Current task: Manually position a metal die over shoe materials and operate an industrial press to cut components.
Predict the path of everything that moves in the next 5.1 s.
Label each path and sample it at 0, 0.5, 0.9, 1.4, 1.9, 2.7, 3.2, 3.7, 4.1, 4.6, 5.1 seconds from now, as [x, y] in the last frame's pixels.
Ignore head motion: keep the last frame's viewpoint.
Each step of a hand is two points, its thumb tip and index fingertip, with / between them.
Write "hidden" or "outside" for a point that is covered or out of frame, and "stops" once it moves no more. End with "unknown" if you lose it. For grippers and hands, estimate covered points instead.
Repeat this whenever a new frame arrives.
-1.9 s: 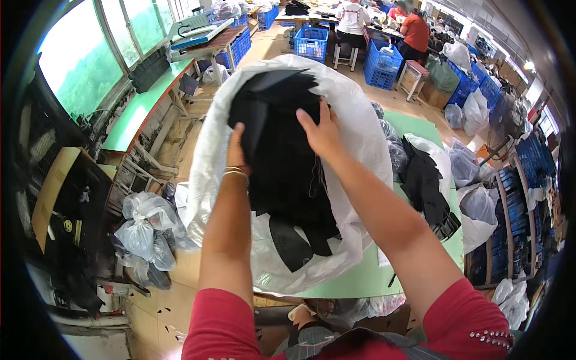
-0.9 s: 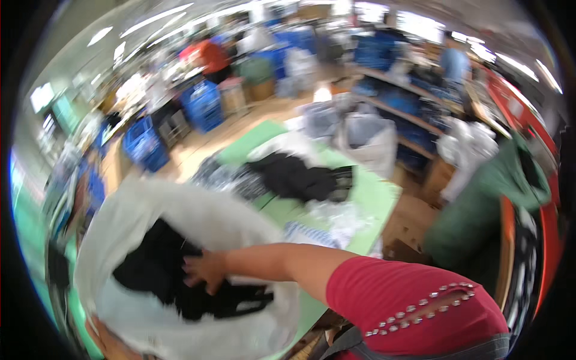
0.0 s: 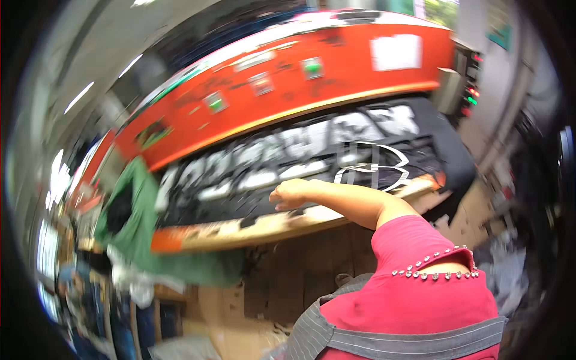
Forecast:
orange-handled scissors: hidden hidden hidden hidden [395, 67] [423, 133] [410, 110] [315, 15] hidden hidden hidden
black fabric sheet with cut-out edge: [297, 162] [297, 162] [297, 162] [297, 162] [297, 162] [359, 129] [338, 125] [330, 110] [330, 110] [294, 133] [292, 140]
left hand: outside [259, 178]/[255, 167] [275, 157]/[274, 148] [296, 141]/[300, 136] [373, 122]/[372, 120] [409, 127]/[398, 130] [400, 145]/[398, 135] [343, 162]/[338, 155] [254, 158]/[251, 156] [241, 153]/[229, 152] [247, 197]/[240, 195]
right hand: [279, 212]/[272, 202] [378, 139]/[379, 133] [331, 64]/[330, 59] [311, 19]/[310, 18] [399, 79]/[400, 75] [424, 121]/[421, 149] [408, 113]/[413, 113] outside [358, 99]/[361, 98] [364, 117]/[373, 113] [390, 135]/[391, 129]

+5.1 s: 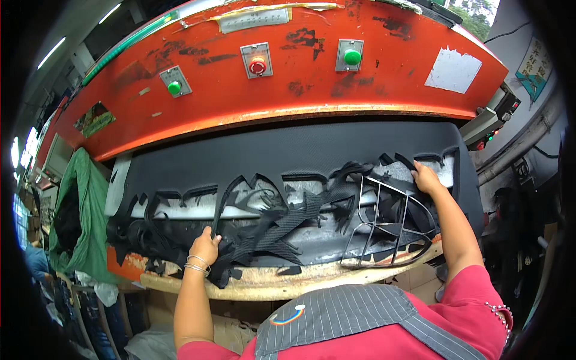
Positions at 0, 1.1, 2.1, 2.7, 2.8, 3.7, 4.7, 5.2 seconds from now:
metal cutting die frame: [387, 223] [387, 223] [387, 223] [390, 213] [388, 214] [377, 250] [408, 245] [303, 224]
black fabric sheet with cut-out edge: [288, 166] [328, 164] [311, 172] [287, 172] [283, 168] [309, 153] [261, 170] [261, 170]
left hand: [218, 236]/[208, 231] [173, 212]/[185, 213] [203, 200]/[196, 210] [182, 228]/[177, 208] [170, 226]/[169, 205] [326, 205]/[337, 171] [383, 256]/[395, 228] [302, 236]/[325, 233]
right hand: [412, 171]/[413, 161] [448, 139]/[444, 141] [430, 187]/[434, 180] [350, 240]/[370, 214] [345, 241]/[369, 217] [363, 298]/[384, 270] [389, 308]/[414, 286] [300, 304]/[321, 257]

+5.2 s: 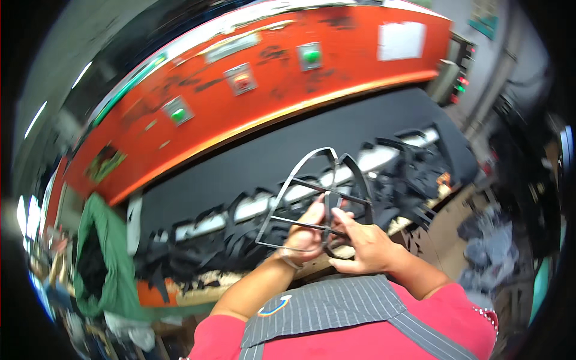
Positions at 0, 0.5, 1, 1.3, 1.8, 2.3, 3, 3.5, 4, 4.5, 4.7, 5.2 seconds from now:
metal cutting die frame: [317, 202] [318, 233] [239, 216] [175, 216] [162, 212] [165, 205] [166, 208] [163, 207] hidden hidden hidden [158, 192]
sliding press table with white cutting board: [297, 229] [297, 229] [297, 229] [297, 229] [297, 229] [297, 229] [297, 229] [257, 249] [205, 227] [206, 228] [212, 224] [215, 224]
left hand: [318, 205]/[337, 199] [321, 238]/[322, 226] [228, 260]/[226, 242] [186, 271]/[179, 256] [183, 286]/[178, 271] [139, 256]/[138, 250] [151, 233]/[151, 233] [145, 218]/[141, 213] [212, 133]/[211, 141] [194, 239]/[193, 245] [199, 237]/[199, 244] [206, 253]/[208, 257]
right hand: [334, 263]/[337, 212] [349, 278]/[328, 238] [244, 266]/[238, 225] [171, 240]/[175, 212] [159, 229]/[162, 207] [163, 225]/[164, 202] [181, 226]/[177, 205] [210, 254]/[208, 230] [360, 43]/[380, 39] [286, 209]/[288, 196] [269, 241]/[265, 222] [284, 250]/[280, 230]

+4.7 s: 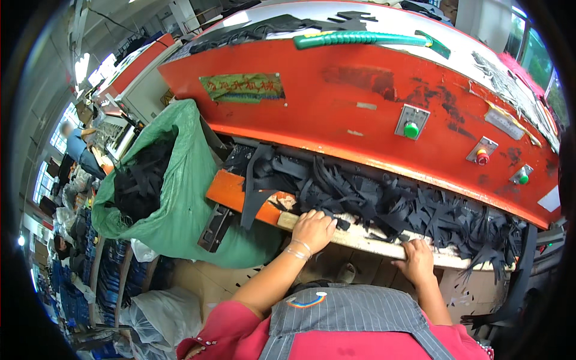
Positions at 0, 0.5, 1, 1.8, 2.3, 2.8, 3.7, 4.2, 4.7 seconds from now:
metal cutting die frame: hidden [309, 142] [314, 154] [306, 147] [349, 130] [386, 165] [365, 148] [359, 148] [352, 154]
sliding press table with white cutting board: [360, 220] [364, 223] [345, 228] [345, 228] [345, 228] [345, 228] [345, 228] [345, 228] [364, 230]
left hand: [334, 224]/[325, 227] [338, 248]/[332, 249] [282, 172]/[279, 169] [272, 156]/[258, 140] [286, 167]/[285, 153] [341, 178]/[340, 159] [343, 184]/[339, 162] [332, 181]/[329, 158] [321, 170]/[314, 148]
right hand: [396, 265]/[405, 247] [406, 282]/[413, 262] [309, 152]/[304, 140] [286, 147]/[283, 137] [370, 94]/[359, 83] [418, 166]/[419, 172] [391, 160]/[404, 146] [364, 195]/[382, 174] [392, 196]/[414, 163]

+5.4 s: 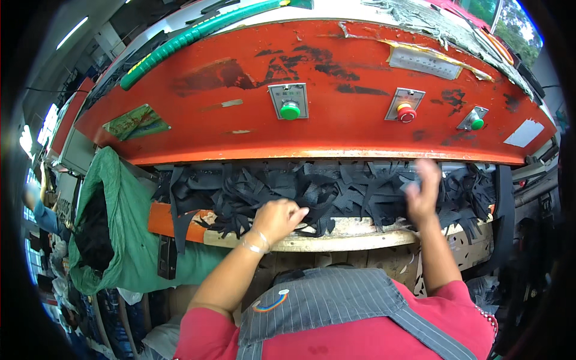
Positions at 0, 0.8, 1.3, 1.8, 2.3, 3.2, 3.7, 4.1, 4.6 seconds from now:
metal cutting die frame: [277, 144] [277, 144] [286, 166] [284, 152] [381, 166] [362, 156] [365, 161] [358, 161] [355, 168]
sliding press table with white cutting board: [320, 211] [322, 208] [325, 243] [325, 243] [325, 243] [325, 243] [325, 243] [325, 243] [331, 245]
left hand: [306, 208]/[294, 213] [308, 241]/[302, 244] [286, 198]/[282, 192] [272, 189]/[279, 169] [301, 179]/[296, 165] [333, 195]/[322, 172] [333, 191]/[325, 171] [321, 191]/[315, 172] [312, 185]/[303, 167]
right hand: [410, 187]/[420, 169] [360, 259]/[363, 244] [274, 149]/[256, 148] [265, 120]/[256, 117] [413, 136]/[422, 138] [401, 146]/[407, 149] [403, 200]/[414, 153] [395, 199]/[405, 155] [384, 193]/[398, 152]

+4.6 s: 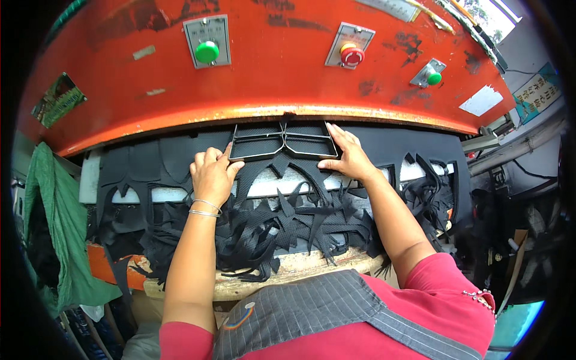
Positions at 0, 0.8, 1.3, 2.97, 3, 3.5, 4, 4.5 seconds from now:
metal cutting die frame: [284, 139] hidden hidden [353, 148] [369, 140] [370, 155] [353, 144] [352, 141]
sliding press table with white cutting board: [270, 234] [266, 251] [270, 233] [299, 228] stops
left hand: [240, 167]/[229, 149] [263, 244]/[253, 251] [281, 271]/[273, 266] [273, 169]/[264, 155] [273, 170]/[264, 156] [331, 170]/[326, 155] [324, 167]/[322, 150] [322, 162]/[321, 146]
right hand: [321, 169]/[330, 126] [389, 169]/[399, 148] [308, 274]/[307, 258] [377, 106]/[377, 102] [400, 107]/[402, 102] [402, 150]/[401, 153] [381, 140]/[379, 140] [366, 183]/[370, 150]

